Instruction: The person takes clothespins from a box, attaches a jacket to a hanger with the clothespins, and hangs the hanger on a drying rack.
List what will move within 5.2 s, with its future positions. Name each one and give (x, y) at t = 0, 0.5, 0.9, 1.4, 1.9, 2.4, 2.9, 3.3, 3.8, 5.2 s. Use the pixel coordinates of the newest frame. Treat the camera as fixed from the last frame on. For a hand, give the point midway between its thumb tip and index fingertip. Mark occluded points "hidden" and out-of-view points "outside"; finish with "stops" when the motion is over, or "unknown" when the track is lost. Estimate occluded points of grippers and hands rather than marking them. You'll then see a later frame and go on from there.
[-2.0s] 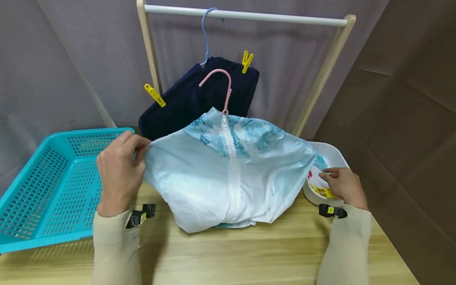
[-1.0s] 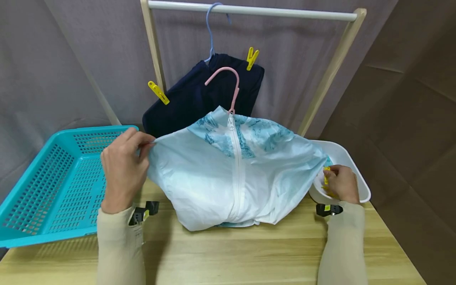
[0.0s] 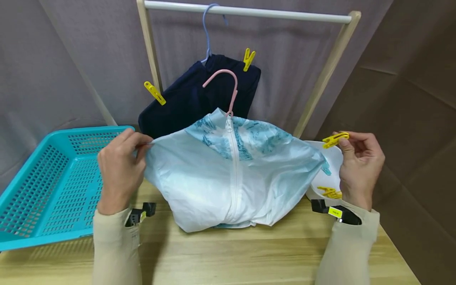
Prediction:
light blue and white jacket: (232, 173) (233, 172) (233, 171) (232, 173) (233, 172) (233, 171) (233, 171) (234, 171) (233, 170) (243, 162)
yellow clothespin: (335, 140) (312, 137) (302, 138) stops
yellow clothespin: hidden hidden hidden hidden (318, 188) (316, 187) (314, 184) (318, 179) (322, 171) (173, 132)
right hand: (347, 134) (326, 131) (313, 133) (334, 140) (326, 186) (323, 186) (319, 183) (326, 174) (332, 161) (180, 129)

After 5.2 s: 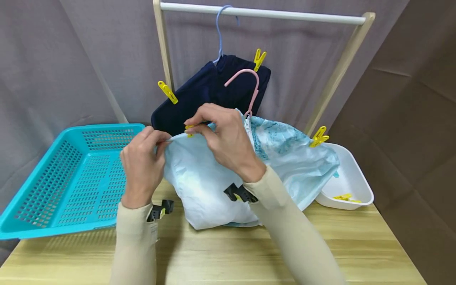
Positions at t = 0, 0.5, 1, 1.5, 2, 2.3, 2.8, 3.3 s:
light blue and white jacket: (256, 162) (256, 163) (249, 171) (250, 173) (266, 176) (282, 171) (318, 175) hidden
pink hanger: (249, 111) (250, 111) (249, 111) (252, 112) (271, 110) (304, 96) (359, 87) hidden
yellow clothespin: (319, 137) (319, 137) (318, 143) (325, 143) (356, 157) (380, 163) (444, 174) hidden
yellow clothespin: (190, 130) (177, 131) (178, 131) (178, 131) (200, 123) (235, 93) (290, 84) hidden
left hand: (179, 138) (177, 138) (179, 138) (180, 138) (192, 138) (198, 140) (202, 142) (244, 159)
right hand: (196, 127) (180, 129) (306, 124) (329, 152) (355, 169) (376, 176) (429, 186) unknown

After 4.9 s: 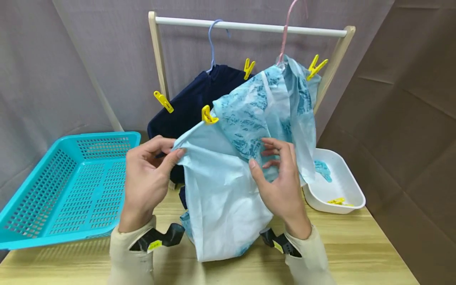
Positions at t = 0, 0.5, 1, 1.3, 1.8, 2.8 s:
light blue and white jacket: (242, 150) (241, 149) (234, 153) (238, 141) (236, 148) (229, 144)
pink hanger: (281, 58) (273, 58) (279, 64) (277, 48) (273, 65) (271, 64)
yellow clothespin: (209, 116) (213, 100) (215, 104) (215, 83) (217, 108) (212, 101)
yellow clothespin: (316, 68) (303, 72) (306, 81) (306, 68) (302, 79) (301, 79)
left hand: (193, 149) (200, 127) (194, 124) (196, 108) (200, 123) (197, 122)
right hand: (263, 150) (253, 149) (248, 152) (250, 155) (251, 168) unknown

